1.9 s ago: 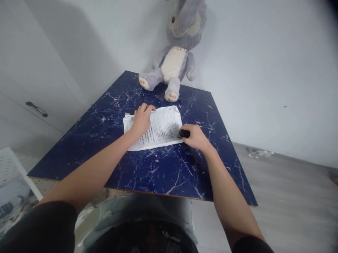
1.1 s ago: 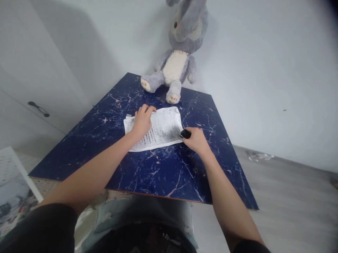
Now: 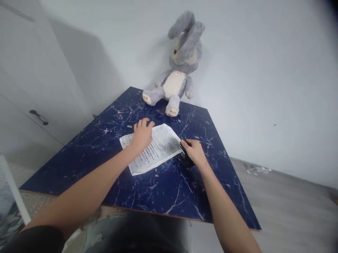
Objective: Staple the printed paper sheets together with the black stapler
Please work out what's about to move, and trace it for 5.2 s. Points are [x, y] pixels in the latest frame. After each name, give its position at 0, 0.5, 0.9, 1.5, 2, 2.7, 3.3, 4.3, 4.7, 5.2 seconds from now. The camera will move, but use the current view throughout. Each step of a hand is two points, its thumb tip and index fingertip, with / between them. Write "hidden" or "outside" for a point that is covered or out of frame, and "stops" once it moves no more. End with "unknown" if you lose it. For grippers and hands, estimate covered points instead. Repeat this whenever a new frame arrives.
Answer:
printed paper sheets: [152, 148] [151, 147] [150, 147] [150, 147] [169, 154] stops
black stapler: [186, 149] [185, 148] [182, 146] [185, 148] [186, 138] [176, 144] [174, 143] [174, 145] [175, 142] [173, 147]
left hand: [150, 130]/[156, 127] [170, 154]/[177, 153] [169, 154]/[175, 153] [168, 156]/[173, 152] [174, 172]/[182, 173] [158, 127]/[163, 132] [156, 125]/[161, 129] [169, 135]/[168, 130] [178, 150]/[175, 139] [130, 125]/[132, 120]
right hand: [181, 141]/[187, 149] [181, 140]/[184, 148] [179, 142]/[180, 144] [185, 155]/[184, 149] [188, 142]/[188, 140] [185, 147]/[177, 140] [177, 147]/[174, 140] [173, 151]/[177, 143] [175, 151]/[169, 147] [201, 139]/[199, 137]

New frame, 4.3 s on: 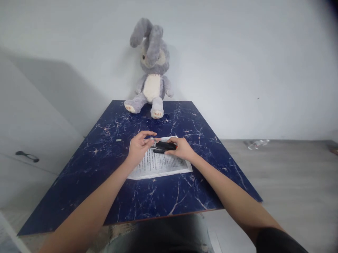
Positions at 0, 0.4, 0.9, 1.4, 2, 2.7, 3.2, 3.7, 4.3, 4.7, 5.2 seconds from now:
black stapler: [165, 147] [162, 145] [166, 149] [166, 149] [165, 147] [164, 147] [164, 147] [164, 147] [164, 153] [169, 143] [174, 138]
small strip of staples: [118, 140] [118, 140] [121, 140] [124, 140] [143, 137] [145, 144] [146, 146] [147, 147] hidden hidden hidden
left hand: [154, 140]/[152, 135] [165, 152]/[161, 143] [119, 140]/[120, 134] [123, 142]/[126, 139] [144, 138]/[146, 136] [153, 147]/[152, 144] [154, 149]/[153, 148] [153, 150]/[153, 150] [156, 154]/[157, 151] [152, 144]/[153, 141] [150, 144]/[151, 143]
right hand: [165, 153]/[167, 144] [164, 153]/[157, 151] [190, 133]/[189, 131] [187, 130]/[187, 129] [164, 151]/[161, 142] [165, 151]/[161, 143] [164, 151]/[161, 144] [165, 151]/[161, 144] [165, 156]/[162, 151] [166, 146]/[167, 141] [172, 140]/[173, 136]

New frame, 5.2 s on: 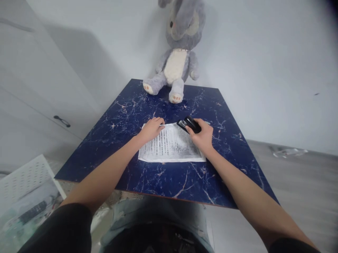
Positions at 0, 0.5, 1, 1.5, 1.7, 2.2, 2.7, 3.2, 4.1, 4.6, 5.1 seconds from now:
printed paper sheets: [171, 143] [171, 141] [171, 141] [171, 141] [171, 141] [167, 136] [164, 132] [166, 132] [170, 138] stops
black stapler: [190, 126] [193, 124] [191, 125] [190, 126] [190, 126] [191, 127] [195, 146] [190, 150] [195, 153] [191, 150] [190, 149]
left hand: [164, 127]/[164, 127] [163, 125]/[165, 124] [163, 125]/[164, 125] [163, 125]/[164, 126] [164, 124]/[164, 125] [159, 121]/[158, 123] [155, 118]/[155, 121] [158, 118]/[158, 120] [162, 123]/[160, 125] stops
right hand: [188, 127]/[190, 122] [191, 124]/[194, 121] [190, 125]/[193, 121] [189, 127]/[191, 122] [188, 127]/[191, 122] [189, 130]/[192, 126] [190, 151]/[188, 147] [182, 153]/[186, 150] [177, 149]/[182, 150] [178, 137]/[181, 147] [177, 139]/[180, 147]

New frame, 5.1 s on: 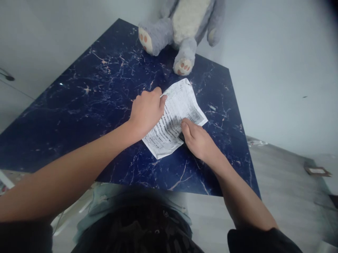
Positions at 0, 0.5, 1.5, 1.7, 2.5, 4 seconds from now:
printed paper sheets: [173, 119] [174, 121] [180, 138] stops
black stapler: [188, 135] [191, 133] [196, 129] [188, 125] [190, 126] [184, 114]
left hand: [165, 97]/[159, 99] [164, 100]/[159, 101] [169, 110]/[179, 110] [168, 102]/[177, 105] [174, 94]/[179, 107] [172, 106]/[174, 102]
right hand: [182, 123]/[183, 133] [177, 126]/[178, 132] [197, 136]/[200, 132] [190, 132]/[192, 128] [200, 138]/[187, 119] [191, 120]/[178, 113]

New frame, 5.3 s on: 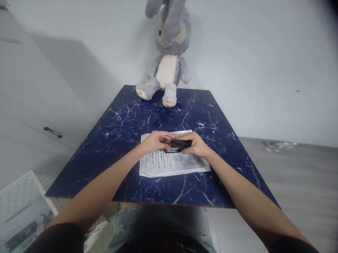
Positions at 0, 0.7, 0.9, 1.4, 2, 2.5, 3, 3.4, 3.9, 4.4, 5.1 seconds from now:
printed paper sheets: [173, 155] [182, 161] [203, 163] [222, 149] [164, 136] [159, 147] [148, 157] [154, 162] stops
black stapler: [178, 145] [185, 152] [210, 154] [223, 140] [163, 128] [163, 134] [151, 149] [156, 152] [166, 144] [163, 144] [167, 133]
small strip of staples: [201, 125] [201, 125] [201, 125] [201, 125] [139, 122] [132, 122] stops
left hand: [172, 149]/[175, 138] [161, 127]/[161, 129] [162, 128]/[162, 130] [161, 128]/[162, 131] [147, 159]/[145, 168] [142, 163]/[139, 168] [125, 142]/[124, 150] [156, 124]/[154, 131] [155, 122]/[160, 128] [139, 114]/[157, 126] [158, 125]/[162, 130]
right hand: [183, 150]/[175, 144] [195, 158]/[185, 153] [217, 160]/[209, 151] [224, 139]/[220, 133] [167, 128]/[161, 124] [166, 137]/[162, 131] [155, 157]/[157, 151] [161, 160]/[165, 155] [169, 151]/[171, 146] [173, 142]/[170, 140] [176, 140]/[165, 138]

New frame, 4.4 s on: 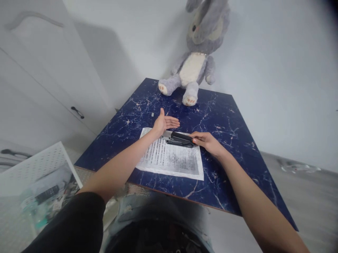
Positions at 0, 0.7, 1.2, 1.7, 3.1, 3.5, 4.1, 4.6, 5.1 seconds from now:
black stapler: [181, 139] [188, 129] [187, 138] [191, 139] [186, 139] stops
small strip of staples: [153, 115] [153, 115] [153, 115] [153, 115] [167, 121] [172, 130] [172, 132] [167, 133] hidden
left hand: [162, 106]/[177, 121] [179, 120]/[182, 125] [177, 113]/[176, 112] [192, 144]/[189, 134] [175, 125]/[176, 123] [176, 138]/[177, 137] [176, 139]/[176, 138] [168, 141]/[173, 136] [178, 140]/[179, 137]
right hand: [193, 139]/[188, 137] [196, 137]/[186, 133] [188, 141]/[188, 135] [190, 141]/[187, 137] [185, 142]/[184, 133] stops

